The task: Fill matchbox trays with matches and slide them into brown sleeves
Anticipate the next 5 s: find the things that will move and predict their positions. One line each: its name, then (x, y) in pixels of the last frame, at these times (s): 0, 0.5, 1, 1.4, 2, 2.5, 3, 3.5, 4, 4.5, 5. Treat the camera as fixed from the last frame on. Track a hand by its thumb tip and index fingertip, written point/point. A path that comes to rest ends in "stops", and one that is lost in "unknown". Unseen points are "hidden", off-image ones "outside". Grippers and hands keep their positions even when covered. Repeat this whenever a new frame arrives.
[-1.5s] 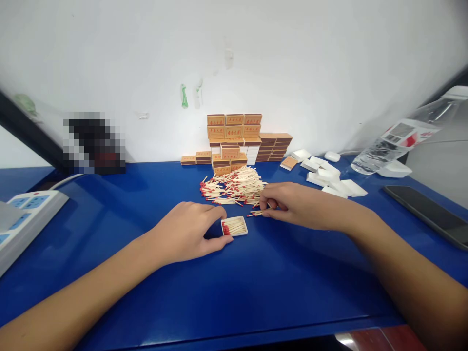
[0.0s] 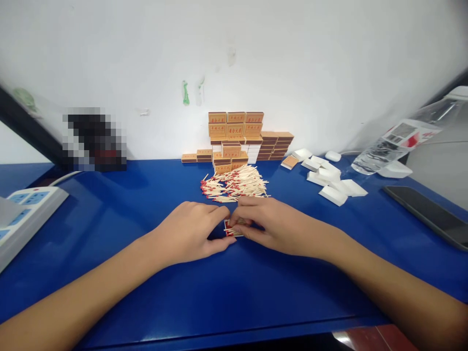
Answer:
white matchbox tray with matches: (235, 227) (234, 228) (236, 226) (234, 218) (236, 218) (235, 221) stops
red-tipped match: hidden hidden (235, 212) (233, 209) (254, 212) hidden hidden hidden hidden hidden hidden
left hand: (231, 237)/(221, 228) (232, 239)/(218, 232) (230, 235)/(219, 227) (230, 227)/(222, 217) (230, 227)/(223, 216) (229, 231)/(224, 218) (229, 233)/(217, 229) (230, 235)/(222, 226) (230, 235)/(223, 224) (230, 236)/(222, 226) (229, 234)/(224, 221)
right hand: (236, 229)/(236, 232) (234, 233)/(238, 235) (241, 216)/(240, 216) (239, 206)/(237, 209) (251, 205)/(253, 207) (246, 206)/(250, 209) (239, 228)/(225, 231) (246, 225)/(237, 234) (247, 224)/(247, 229) (244, 222)/(242, 227) (274, 213)/(277, 210)

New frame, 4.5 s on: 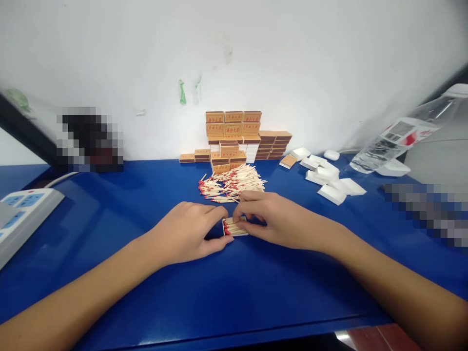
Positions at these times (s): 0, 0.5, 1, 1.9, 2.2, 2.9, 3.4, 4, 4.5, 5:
small bunch of red-tipped matches: hidden (262, 210) (255, 213) (235, 227) hidden hidden hidden hidden hidden hidden
right hand: (242, 222)/(240, 227) (272, 212)/(275, 209) (265, 215)/(268, 215) (249, 221)/(248, 219) (249, 219)/(254, 223) (241, 221)/(244, 224) (235, 223)/(238, 226) (235, 230)/(235, 235) (245, 227)/(246, 231) (239, 229)/(242, 233)

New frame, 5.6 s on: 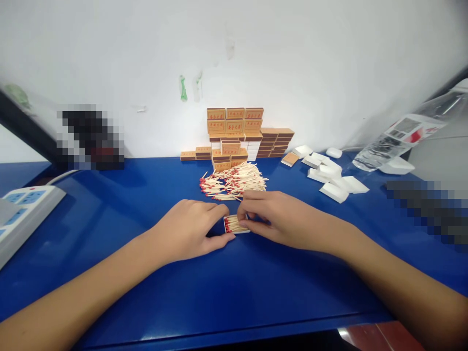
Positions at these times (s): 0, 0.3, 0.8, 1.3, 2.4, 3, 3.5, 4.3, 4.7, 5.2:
red-tipped match: hidden hidden hidden hidden (270, 209) (257, 214) (240, 214) hidden hidden hidden
right hand: (244, 223)/(246, 227) (243, 226)/(246, 230) (242, 224)/(249, 227) (243, 220)/(243, 224) (267, 206)/(278, 212) (264, 211)/(268, 214) (248, 213)/(251, 216) (252, 200)/(253, 204) (265, 200)/(263, 200) (267, 203)/(270, 205)

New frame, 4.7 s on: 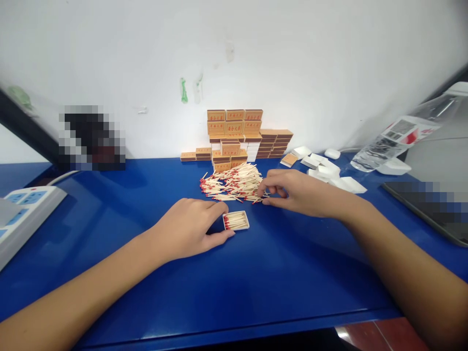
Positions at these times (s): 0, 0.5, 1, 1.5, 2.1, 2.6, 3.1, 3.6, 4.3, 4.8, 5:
white matchbox tray with matches: (236, 220) (235, 221) (235, 220) (234, 220) (235, 222) (236, 224) (239, 228) (241, 234) (234, 221) stops
small bunch of red-tipped matches: (259, 201) (259, 203) (258, 213) (257, 213) (250, 208) (235, 224) hidden hidden hidden hidden hidden
small bunch of red-tipped matches: hidden hidden hidden hidden hidden hidden (231, 199) (222, 200) (233, 212) (234, 217) (234, 220)
left hand: (229, 231)/(224, 217) (229, 231)/(222, 217) (229, 231)/(222, 218) (228, 231)/(222, 217) (229, 231)/(222, 218) (229, 234)/(220, 223) (232, 239)/(224, 226) (233, 244)/(225, 231) (230, 229)/(219, 220) stops
right hand: (264, 200)/(262, 200) (266, 203)/(269, 205) (268, 213)/(273, 215) (265, 213)/(271, 214) (256, 209)/(263, 213) (244, 223)/(248, 228) (237, 202)/(240, 205) (231, 203)/(233, 206) (241, 214)/(247, 215) (241, 215)/(244, 218) (243, 219)/(243, 223)

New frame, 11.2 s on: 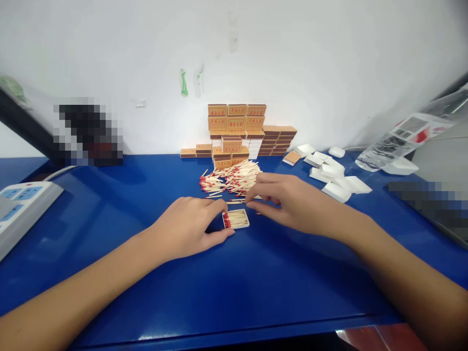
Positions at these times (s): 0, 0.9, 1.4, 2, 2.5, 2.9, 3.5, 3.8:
right hand: (254, 205)/(251, 208) (240, 211)/(243, 216) (243, 212)/(239, 215) (261, 198)/(263, 202) (258, 200)/(263, 205) (248, 220)/(251, 223) (248, 223)/(240, 229) (251, 226)/(245, 236)

